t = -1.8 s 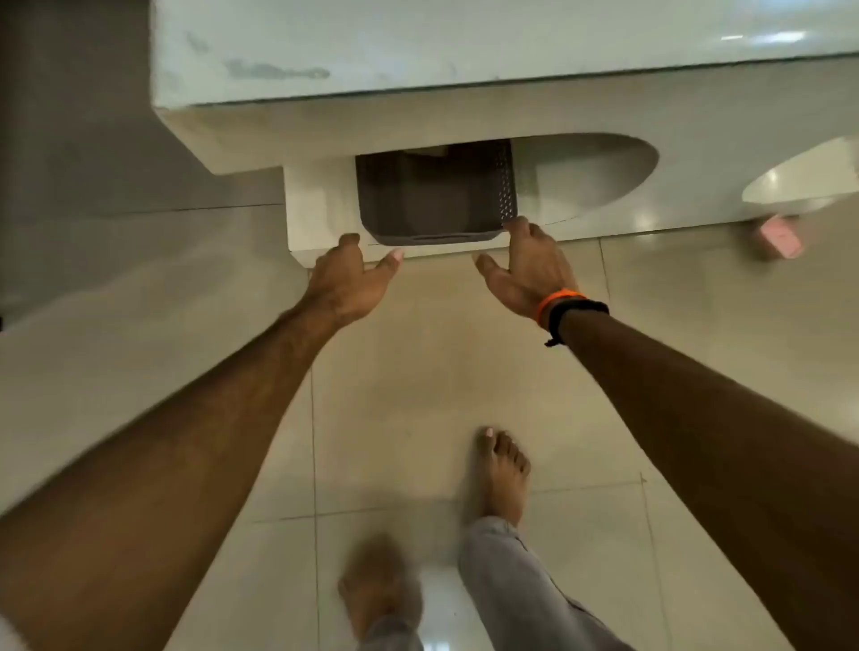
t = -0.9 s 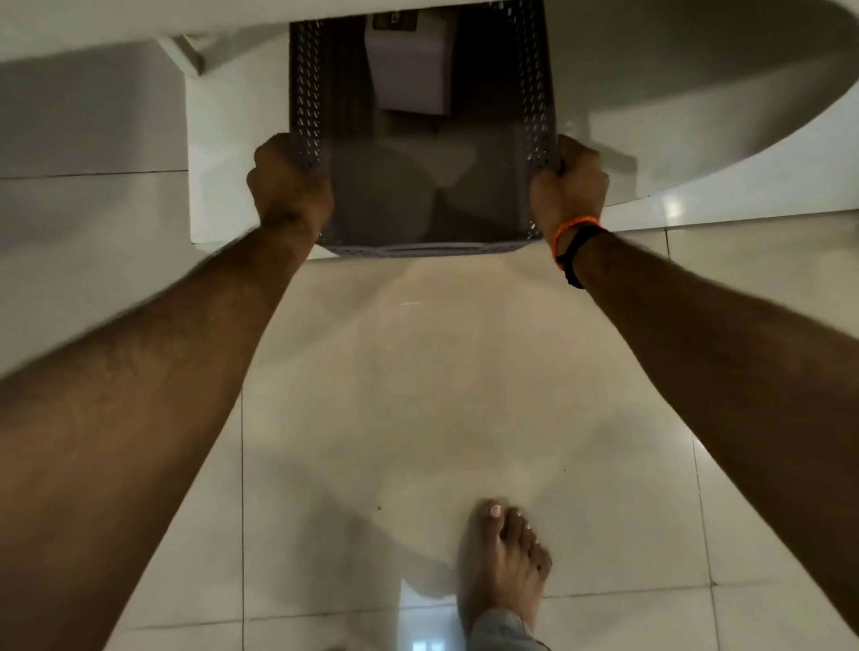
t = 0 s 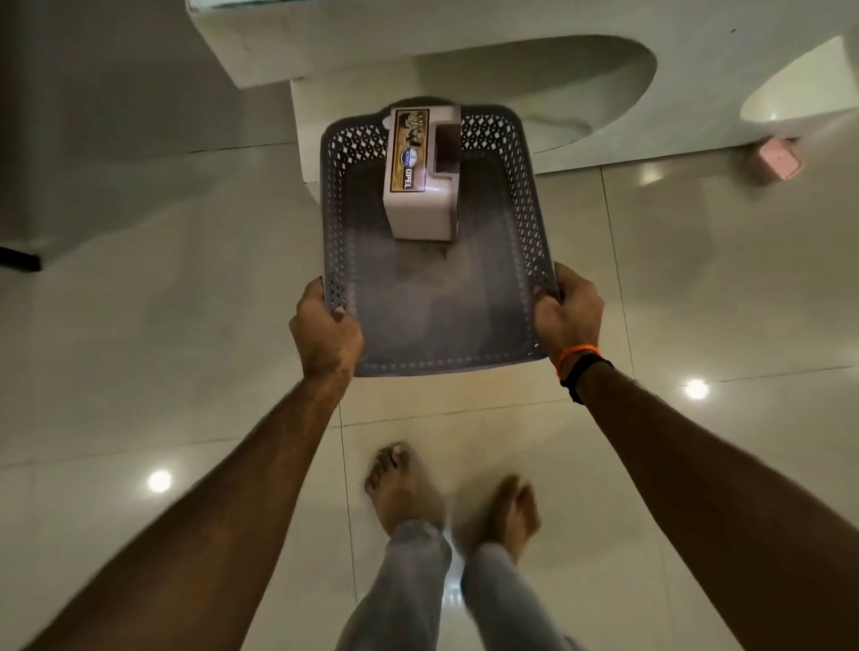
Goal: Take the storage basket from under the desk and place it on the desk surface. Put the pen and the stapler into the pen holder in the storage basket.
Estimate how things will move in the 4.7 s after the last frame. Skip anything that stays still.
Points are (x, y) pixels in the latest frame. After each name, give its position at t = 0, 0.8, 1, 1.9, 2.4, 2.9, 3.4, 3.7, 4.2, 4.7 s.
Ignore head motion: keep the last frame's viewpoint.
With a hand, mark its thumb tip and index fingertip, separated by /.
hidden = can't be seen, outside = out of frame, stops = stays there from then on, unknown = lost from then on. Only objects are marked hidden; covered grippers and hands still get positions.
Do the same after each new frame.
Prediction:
gray perforated plastic basket: (435, 242) (527, 95) outside outside outside outside stops
pink compartment pen holder: (424, 172) outside outside outside outside outside outside outside outside outside
left hand: (335, 311)/(332, 284) (269, 268)/(258, 216) (193, 55)/(190, 11) outside outside outside outside outside outside outside
right hand: (543, 286)/(527, 270) (810, 204)/(754, 170) (831, 25)/(768, 1) outside outside outside outside outside outside outside

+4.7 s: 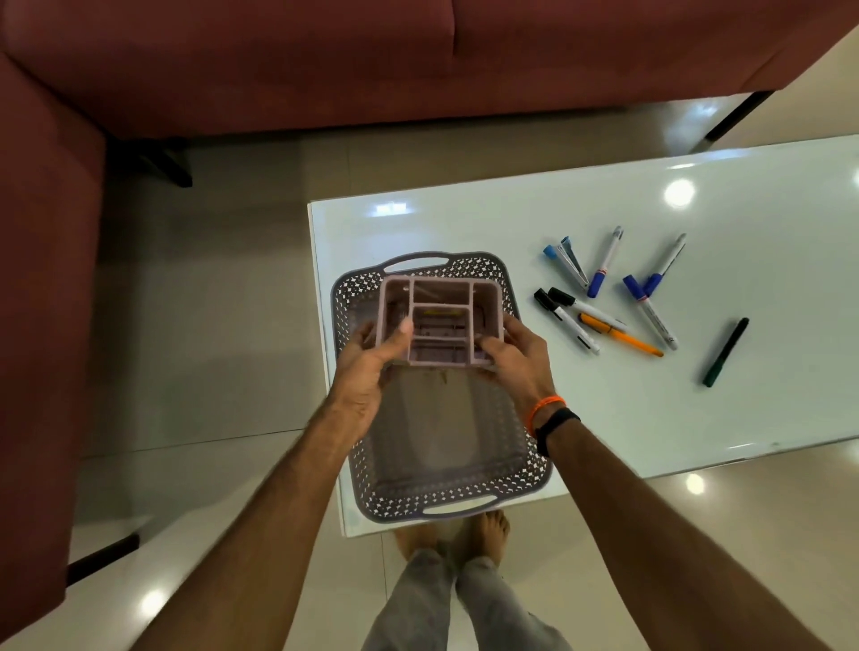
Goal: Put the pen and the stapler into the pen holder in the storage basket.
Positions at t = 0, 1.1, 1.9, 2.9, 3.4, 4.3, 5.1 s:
pink compartment pen holder: (440, 322) (440, 299) (452, 291) (444, 298) stops
white marker with blue cap: (605, 262) (605, 262) (605, 262) (605, 262) (621, 243) (526, 242) (446, 250)
white marker with blue cap: (650, 311) (650, 311) (650, 311) (646, 295) (663, 285) (580, 250) (483, 256)
left hand: (413, 331)/(398, 317) (405, 328)/(395, 290) (469, 312)/(435, 286) (622, 269)/(602, 251) (627, 267)/(607, 238) (539, 242)/(527, 240) (455, 242)/(442, 238)
right hand: (476, 338)/(472, 311) (483, 297)/(476, 285) (543, 291)/(559, 270) (636, 305)/(650, 296) (656, 282)/(665, 271) (571, 242)/(576, 228) (478, 258)/(478, 245)

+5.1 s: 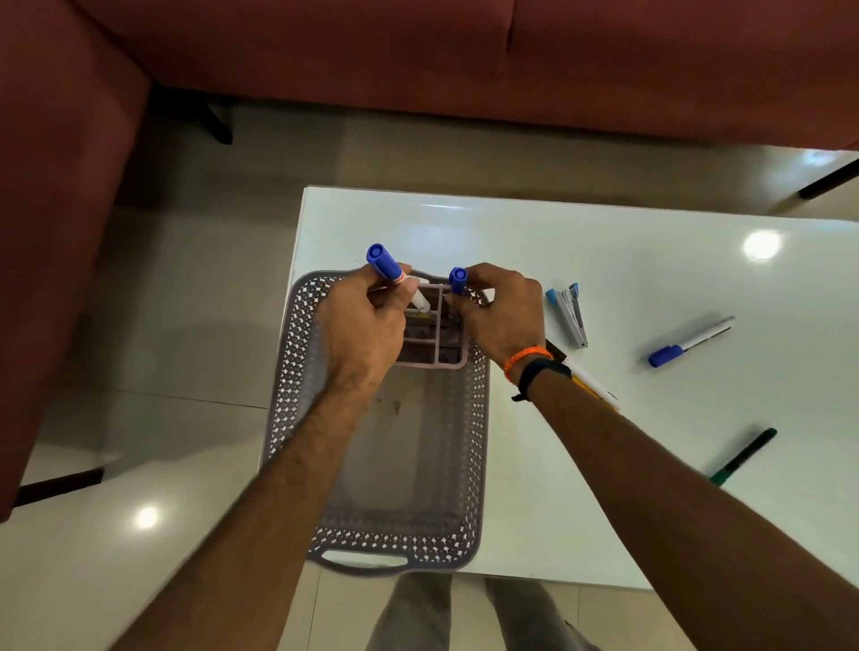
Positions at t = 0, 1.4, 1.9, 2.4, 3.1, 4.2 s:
white marker with blue cap: (399, 278) hidden (456, 358) stops
slim white marker with blue cap: (691, 341) (691, 341) (691, 341) (687, 341) (623, 355) (605, 329)
white marker with black cap: hidden hidden hidden hidden (594, 385) (557, 316)
left hand: (412, 271)/(404, 261) (464, 333)/(470, 290) (651, 369)/(632, 336) (630, 370)/(623, 343) (603, 362)/(566, 354) (581, 306)/(572, 316)
right hand: (452, 290)/(459, 274) (562, 317)/(553, 286) (707, 382)/(704, 357) (701, 359)/(682, 350) (634, 366)/(627, 341) (612, 315)/(615, 302)

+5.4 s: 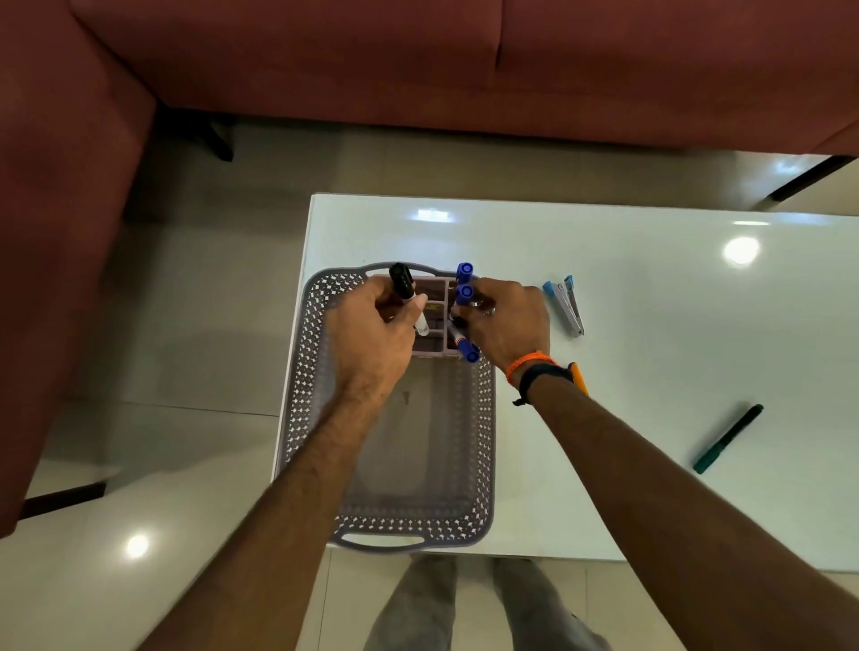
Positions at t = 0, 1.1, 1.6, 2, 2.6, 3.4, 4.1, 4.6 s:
slim white marker with blue cap: (463, 301) (466, 320) stops
white marker with black cap: (409, 298) (455, 318) (450, 323) stops
white marker with black cap: (562, 380) (562, 380) (562, 380) (562, 380) (555, 370) (557, 372) (422, 280) (386, 250)
orange pen: (578, 378) (578, 378) (578, 378) (578, 378) (578, 378) (580, 403) (500, 292) (455, 252)
left hand: (421, 293)/(405, 279) (457, 325)/(460, 305) (438, 325)/(449, 293) (542, 316)/(538, 297) (573, 360)/(543, 371) (569, 367)/(559, 365) (432, 277)/(420, 272) (397, 248)/(384, 247)
right hand: (460, 300)/(461, 286) (487, 297)/(483, 290) (522, 303)/(522, 298) (598, 330)/(591, 321) (606, 410)/(608, 396) (589, 391)/(588, 376) (507, 275)/(513, 259) (456, 235)/(464, 221)

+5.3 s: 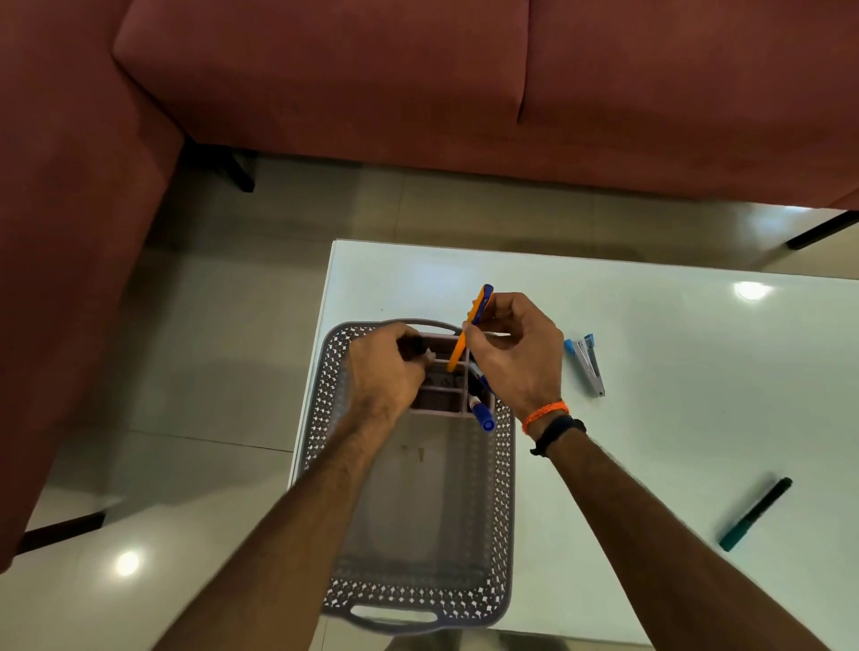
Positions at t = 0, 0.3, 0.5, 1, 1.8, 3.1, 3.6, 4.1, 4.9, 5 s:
orange pen: (468, 328) (457, 329) (446, 335) (425, 334) stops
black pen with green cap: (756, 514) (756, 514) (756, 514) (756, 514) (756, 514) (529, 360) (471, 327) (471, 344) stops
left hand: (434, 354)/(423, 334) (427, 350)/(421, 334) (428, 359)/(421, 340) (464, 356)/(450, 342) (720, 497)/(698, 476) (460, 393)/(451, 381) (424, 385)/(417, 369) (431, 384)/(423, 367) (443, 382)/(436, 366) (443, 384)/(435, 367)
right hand: (467, 322)/(477, 308) (456, 335)/(461, 317) (448, 354)/(448, 331) (505, 350)/(517, 325) (772, 507)/(796, 512) (534, 353)/(545, 342) (469, 324)/(478, 317) (458, 353)/(467, 335) (573, 368)/(599, 353) (570, 366)/(600, 352)

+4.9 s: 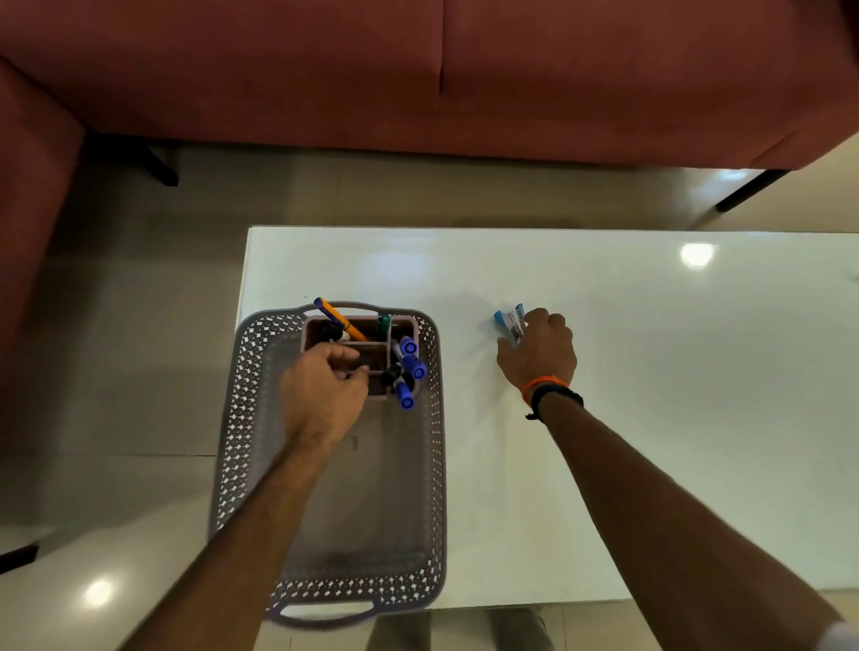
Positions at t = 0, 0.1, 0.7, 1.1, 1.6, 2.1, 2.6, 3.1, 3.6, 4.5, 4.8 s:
pink compartment pen holder: (360, 356) (360, 356) (360, 356) (360, 356) (360, 356) (360, 356) (360, 356) (362, 359) (375, 353) (305, 457) (305, 457)
white marker with blue cap: (403, 392) (403, 392) (403, 392) (403, 392) (403, 392) (403, 392) (403, 392) (408, 396) (426, 392) hidden hidden
white marker with blue cap: (407, 346) (407, 346) (407, 346) (407, 346) hidden hidden hidden (411, 350) (425, 344) hidden hidden
white marker with black cap: (391, 376) (391, 376) (391, 376) (391, 376) hidden hidden hidden (395, 380) (414, 376) hidden hidden
white marker with black cap: (331, 332) (331, 332) (331, 332) (331, 332) (331, 332) (331, 332) (331, 332) (333, 331) (352, 324) hidden hidden
orange pen: (340, 319) (340, 319) (340, 319) (340, 319) (340, 319) (340, 319) (340, 319) (344, 324) (359, 318) (289, 393) (289, 393)
black pen with green cap: (384, 325) (384, 325) (384, 325) (384, 325) (384, 325) (384, 325) (384, 325) (383, 317) (399, 312) (350, 379) (350, 379)
small blue and silver stapler: (511, 323) (510, 324) (485, 310) (410, 296) (360, 335) (347, 361) (347, 355) (348, 355) (365, 350) (305, 439) (305, 439)
left hand: (364, 367)/(356, 351) (364, 369)/(355, 352) (363, 371)/(355, 355) (341, 380)/(339, 363) (341, 387)/(335, 364) (345, 389)/(327, 363) (328, 377)/(313, 355) (327, 377)/(314, 355) (350, 381)/(328, 349) outside/(43, 624) unknown
right hand: (504, 340)/(530, 324) (502, 340)/(531, 322) (479, 317)/(503, 298) (396, 307)/(420, 271) (339, 352)/(357, 320) (366, 358)/(364, 342) (385, 331)/(377, 321) (427, 322)/(413, 371) (438, 328)/(419, 357) (320, 625)/(330, 567) unknown

